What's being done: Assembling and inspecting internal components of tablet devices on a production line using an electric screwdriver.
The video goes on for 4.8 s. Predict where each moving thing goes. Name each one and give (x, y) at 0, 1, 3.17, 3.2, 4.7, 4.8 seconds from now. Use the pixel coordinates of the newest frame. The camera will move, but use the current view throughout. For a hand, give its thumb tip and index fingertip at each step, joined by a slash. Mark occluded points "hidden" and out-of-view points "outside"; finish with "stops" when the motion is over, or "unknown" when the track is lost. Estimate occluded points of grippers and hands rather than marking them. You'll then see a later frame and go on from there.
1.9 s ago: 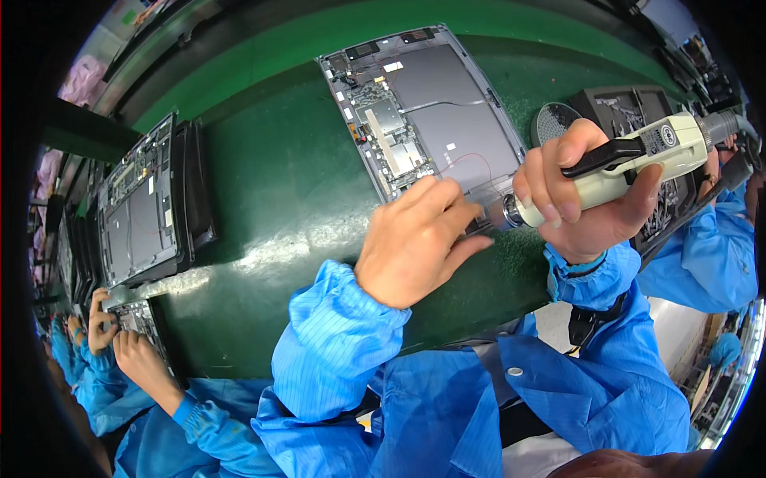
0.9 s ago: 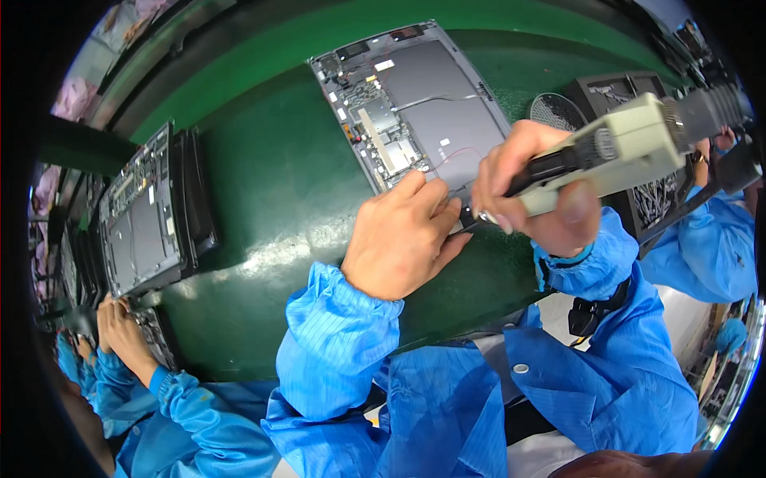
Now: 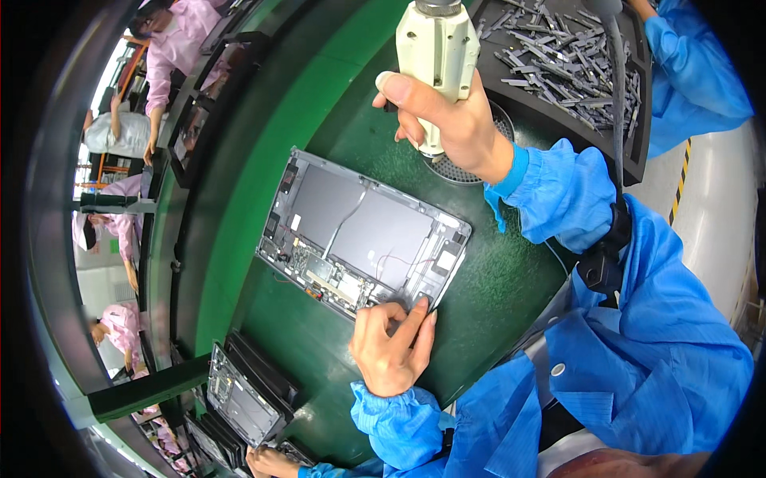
cream electric screwdriver: (437, 66) (418, 207) (506, 133) stops
open gray tablet chassis: (359, 237) (385, 194) (390, 178) (388, 181) (252, 180) (252, 180)
left hand: (425, 316)/(422, 302) (395, 302)/(379, 290) (395, 284)/(373, 303) (392, 284)/(375, 302) (294, 229)/(285, 226) (290, 216)/(277, 213)
right hand: (377, 87)/(394, 110) (478, 88)/(376, 177) (494, 220)/(488, 179) (485, 226)/(478, 178) (337, 251)/(331, 242) (339, 255)/(335, 247)

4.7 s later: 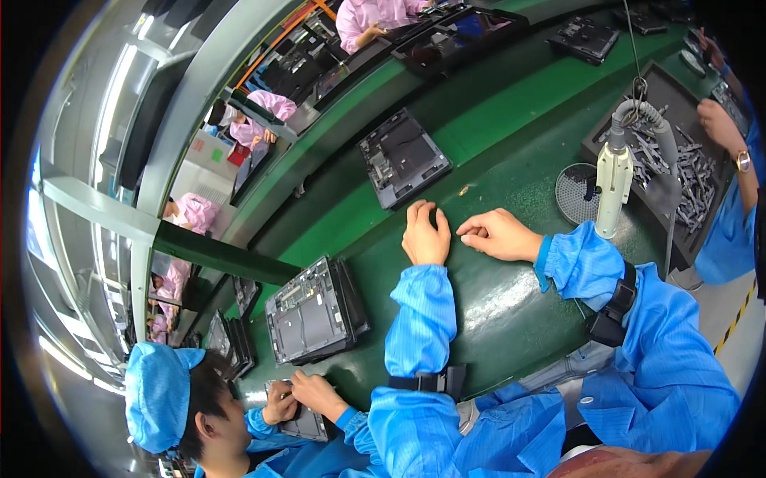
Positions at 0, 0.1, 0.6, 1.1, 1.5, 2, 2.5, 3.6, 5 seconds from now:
left hand: (437, 210)/(429, 205) (436, 200)/(425, 193) (446, 205)/(444, 208) (455, 205)/(456, 212) (458, 204)/(458, 210) (458, 198)/(460, 203) (460, 198)/(462, 205) (462, 201)/(463, 206) (461, 212)/(461, 218)
right hand: (464, 240)/(460, 232) (465, 243)/(462, 237) (466, 246)/(467, 246) (478, 243)/(480, 245) (481, 241)/(480, 242) (483, 238)/(475, 237) (489, 240)/(482, 233) (497, 241)/(486, 231) (482, 259)/(475, 249)

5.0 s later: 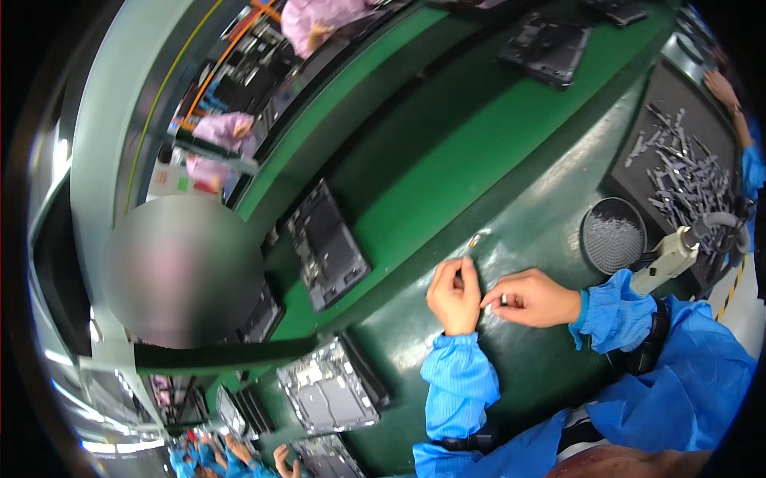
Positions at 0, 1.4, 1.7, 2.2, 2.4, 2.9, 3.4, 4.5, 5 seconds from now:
open gray tablet chassis: hidden (563, 33) (563, 33) (514, 36) (548, 38) (462, 133) (476, 296) (473, 280) (473, 280)
small black speaker module: hidden hidden hidden hidden hidden hidden (498, 300) (514, 343) (509, 354)
left hand: (464, 260)/(464, 266) (496, 140)/(487, 141) (502, 70)/(487, 75) (530, 59)/(499, 57) (530, 45)/(515, 49) (427, 174)/(441, 180) (459, 336)/(460, 352) (512, 351)/(502, 344) (503, 366)/(495, 357)
right hand: (496, 316)/(486, 306) (500, 263)/(493, 252) (502, 253)/(487, 245) (523, 238)/(512, 231) (516, 225)/(507, 214) (506, 221)/(491, 214) (509, 258)/(503, 237) (517, 334)/(508, 324) (522, 306)/(517, 302)

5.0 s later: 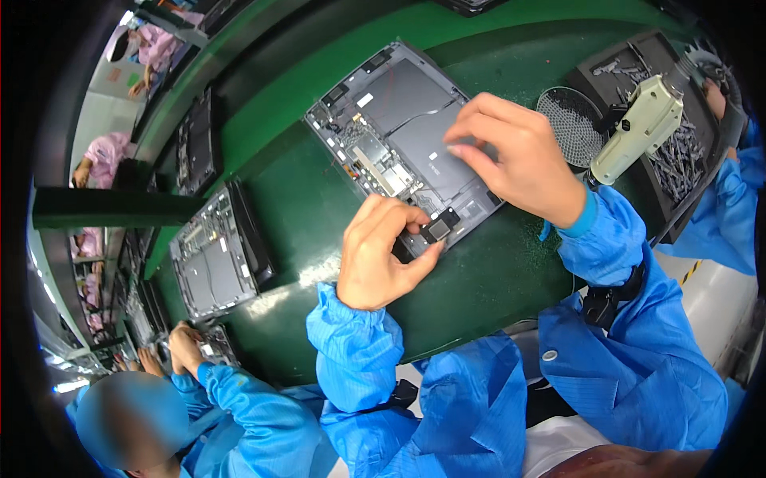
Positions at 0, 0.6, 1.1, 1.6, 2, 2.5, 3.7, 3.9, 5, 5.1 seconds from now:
cream electric screwdriver: (640, 128) (640, 128) (640, 128) (640, 128) (640, 128) (604, 67) (638, 99) (586, 128) (552, 130) (538, 116)
open gray tablet chassis: (405, 146) (405, 146) (405, 146) (405, 146) (405, 146) (410, 142) (419, 137) (411, 134) (405, 129) (404, 126)
small black speaker module: (440, 226) (442, 220) (447, 222) (455, 229) (447, 223) (448, 209) (464, 220) (469, 213) hidden hidden
left hand: (431, 242)/(422, 222) (422, 225)/(426, 211) (430, 232)/(437, 213) (451, 245)/(444, 216) (440, 233)/(438, 217) (435, 227)/(439, 202) (459, 231)/(461, 210) (465, 227)/(464, 205) stops
right hand: (466, 159)/(461, 151) (471, 214)/(461, 211) (474, 212)/(465, 209) (473, 220)/(460, 213) (616, 155)/(661, 132) (577, 51)/(557, 71) (636, 82)/(550, 64) (594, 136)/(486, 116) (493, 176)/(462, 153) (482, 168)/(460, 123)

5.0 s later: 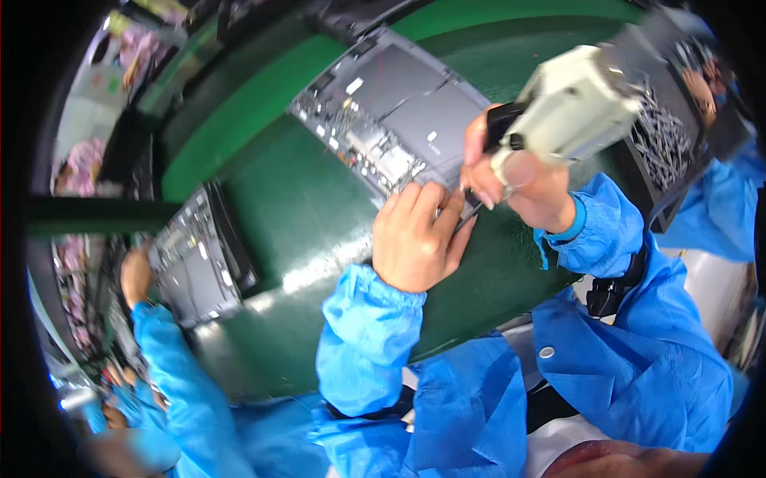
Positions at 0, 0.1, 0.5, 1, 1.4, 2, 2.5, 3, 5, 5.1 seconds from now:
cream electric screwdriver: (563, 119) (553, 101) (627, 57) (605, 51) (605, 56) (637, 99) (518, 192) (528, 153) (644, 141) (644, 141)
open gray tablet chassis: (393, 123) (397, 116) (431, 130) (428, 134) (427, 133) (408, 139) (388, 157) (382, 125) (379, 87) (340, 57)
open gray tablet chassis: (365, 12) (365, 12) (365, 12) (365, 12) (365, 12) (365, 12) (365, 12) (365, 12) (284, 16) (260, 7)
left hand: (459, 223)/(459, 201) (460, 223)/(460, 200) (451, 230)/(468, 204) (436, 234)/(438, 208) (440, 247)/(434, 204) (442, 248)/(442, 200) (451, 244)/(447, 203) (456, 231)/(447, 201) (245, 48)/(256, 56) (228, 48)/(241, 52)
right hand: (506, 168)/(463, 145) (491, 159)/(463, 113) (595, 38)/(562, 46) (567, 37)/(547, 57) (567, 41)/(541, 46) (648, 80)/(556, 56) (571, 174)/(453, 151) (468, 198)/(438, 163) (473, 123)/(455, 124) (417, 68)/(399, 82)

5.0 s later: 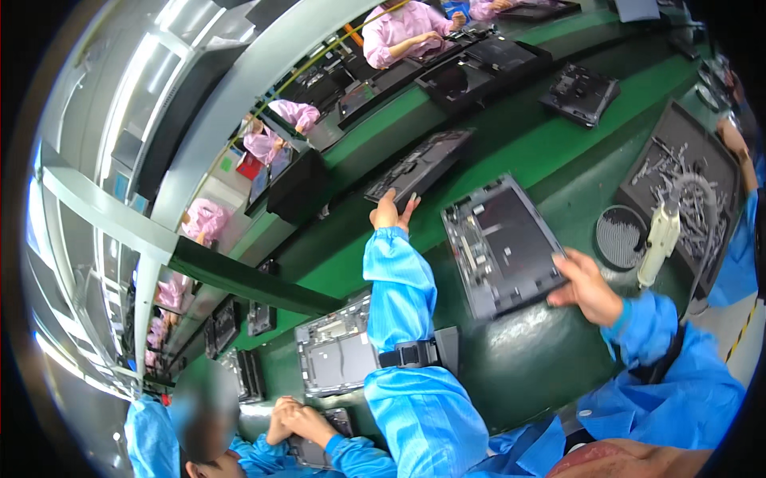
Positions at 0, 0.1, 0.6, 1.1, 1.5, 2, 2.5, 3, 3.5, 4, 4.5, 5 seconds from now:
cream electric screwdriver: (659, 241) (659, 241) (659, 241) (659, 241) (659, 241) (659, 241) (659, 241) (659, 241) (659, 241) (659, 241) (632, 187) (625, 181)
open gray tablet chassis: (503, 245) (476, 219) (435, 211) stops
open gray tablet chassis: (419, 165) (404, 159) (476, 229) (523, 273) (526, 276) (522, 269) (522, 269) (522, 269) (522, 269) (533, 270) stops
small black speaker module: hidden hidden hidden (533, 278) (549, 287) (549, 317) (526, 336) (542, 332) stops
left hand: (391, 187)/(398, 193) (382, 188)/(390, 191) (481, 278)/(486, 272) (498, 319)/(487, 324) (509, 319)/(491, 328) (551, 330)/(532, 327) (527, 341)/(522, 326) (535, 338)/(534, 324) (530, 329)/(532, 319) (541, 349)/(543, 332) (542, 342)/(542, 332) (537, 347)/(540, 333)
right hand: (557, 255)/(547, 255) (519, 216)/(508, 225) (499, 236)/(497, 216) (553, 257)/(551, 232) (549, 285)/(547, 269) (551, 305)/(552, 300) (558, 307)/(553, 294) (558, 327)/(554, 320) (562, 328)/(556, 326) (657, 251)/(677, 226) (617, 174)/(600, 185) (610, 177)/(594, 181)

